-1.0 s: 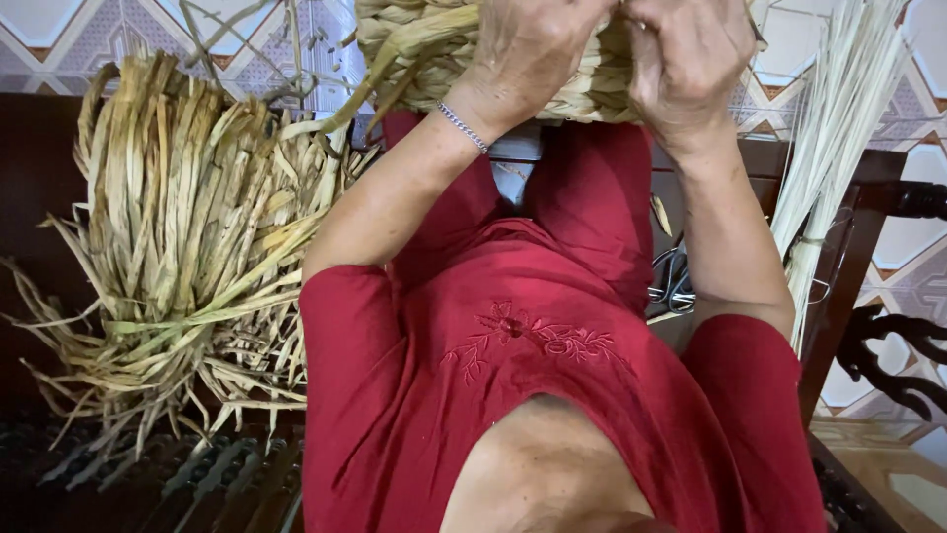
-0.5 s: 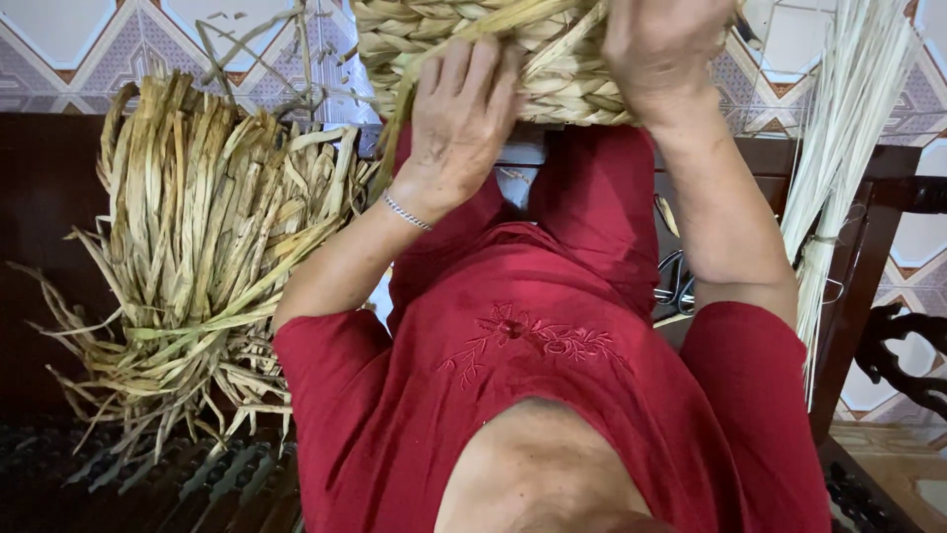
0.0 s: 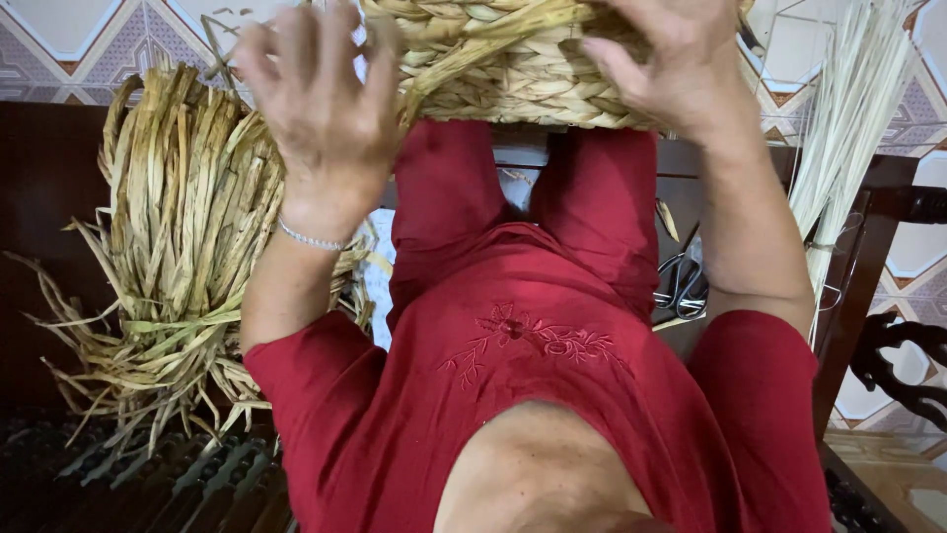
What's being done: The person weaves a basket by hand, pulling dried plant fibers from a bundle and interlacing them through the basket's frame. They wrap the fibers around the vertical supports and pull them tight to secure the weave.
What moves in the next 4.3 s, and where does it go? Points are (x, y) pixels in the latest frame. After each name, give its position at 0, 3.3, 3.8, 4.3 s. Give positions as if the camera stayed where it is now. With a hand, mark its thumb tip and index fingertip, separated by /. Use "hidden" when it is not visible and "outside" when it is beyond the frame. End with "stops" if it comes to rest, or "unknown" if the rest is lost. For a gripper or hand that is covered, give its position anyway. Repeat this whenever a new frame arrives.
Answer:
woven fiber basket: (540, 56) (537, 2) (549, 14) outside
dried fiber weaving strand: (496, 37) (484, 61) (496, 66) outside
right hand: (614, 39)/(606, 11) outside outside (574, 33)/outside

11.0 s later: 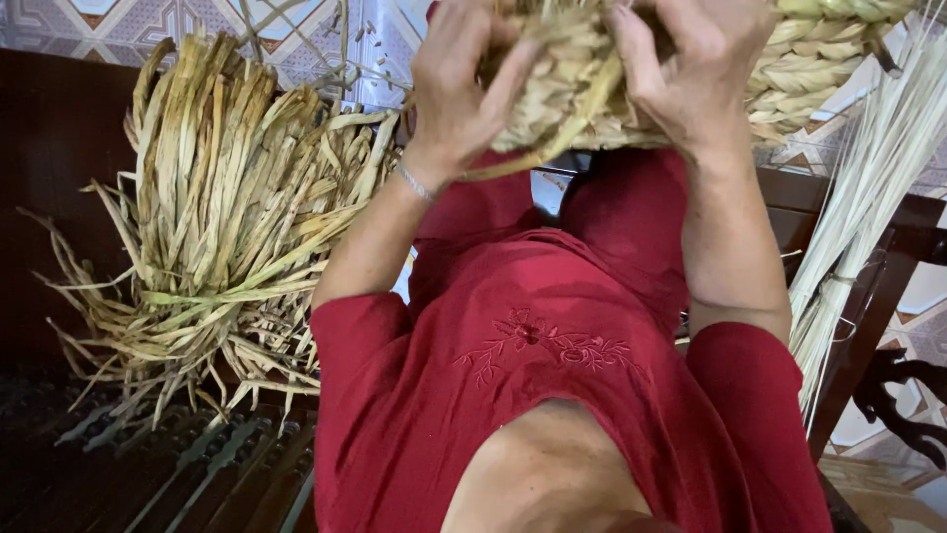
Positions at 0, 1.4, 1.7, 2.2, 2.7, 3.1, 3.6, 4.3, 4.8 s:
woven fiber basket: (644, 67) (668, 71) (674, 69) (678, 76) (709, 77) (713, 77) (706, 77) (708, 73) (719, 71)
dried fiber weaving strand: (589, 104) (552, 66) (470, 17) (452, 15) (493, 75) (528, 29) (529, 42) (549, 33) (487, 51)
left hand: (532, 42)/(504, 53) (498, 104)/(502, 66) (540, 103)/(572, 59) (582, 18)/(580, 7) (535, 78)/(559, 71) (532, 84)/(515, 23) (465, 81)/(459, 41) (515, 40)/(522, 17) (527, 43)/(578, 19)
right hand: (626, 30)/(633, 19) (629, 8)/(625, 6) (624, 41)/(614, 23) (649, 37)/(639, 15) (608, 21)/(595, 13) (593, 44)/(587, 28) (605, 0)/(627, 10) (582, 48)/(571, 30) (617, 31)/(604, 20)

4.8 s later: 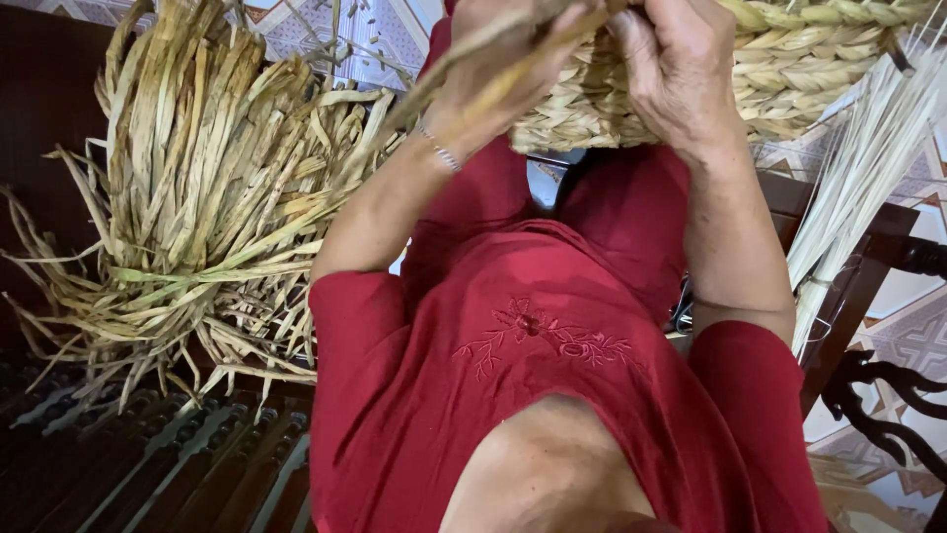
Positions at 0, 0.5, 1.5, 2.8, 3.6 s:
woven fiber basket: (732, 71) (715, 69) (719, 76) (699, 74) (694, 62)
dried fiber weaving strand: (496, 37) (560, 66) (507, 60) (504, 17) (460, 44)
left hand: (537, 32)/(591, 9) (536, 57)/outside (466, 84)/(459, 70) (492, 38)/(488, 5) (376, 19)/(386, 25)
right hand: (632, 24)/(620, 12) (600, 27)/(584, 15) (568, 34)/(563, 6) (565, 32)/(560, 12) (551, 35)/(560, 22)

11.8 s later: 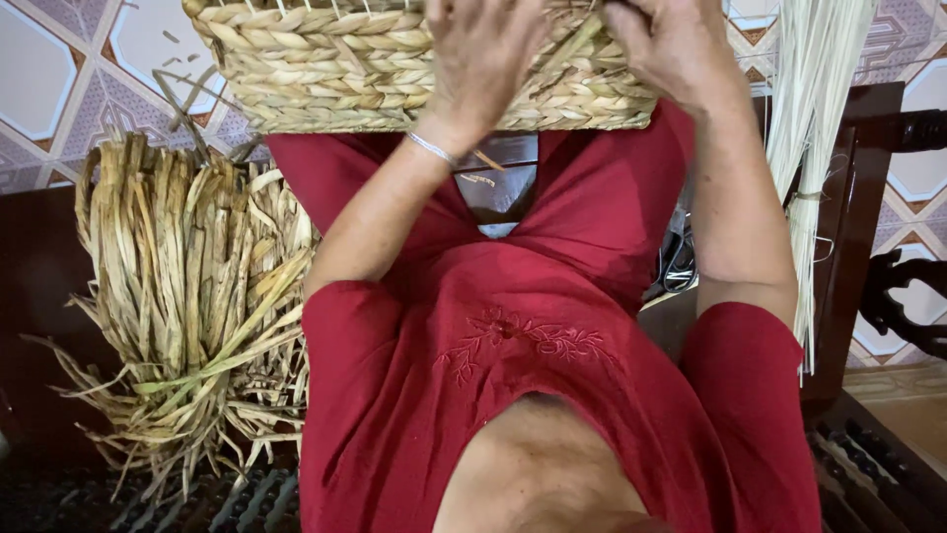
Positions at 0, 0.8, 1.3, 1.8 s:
woven fiber basket: (429, 59) (568, 37) (571, 34) (538, 54)
dried fiber weaving strand: (565, 52) (629, 39) (644, 38) (598, 57)
right hand: (621, 18)/(621, 17) outside outside outside

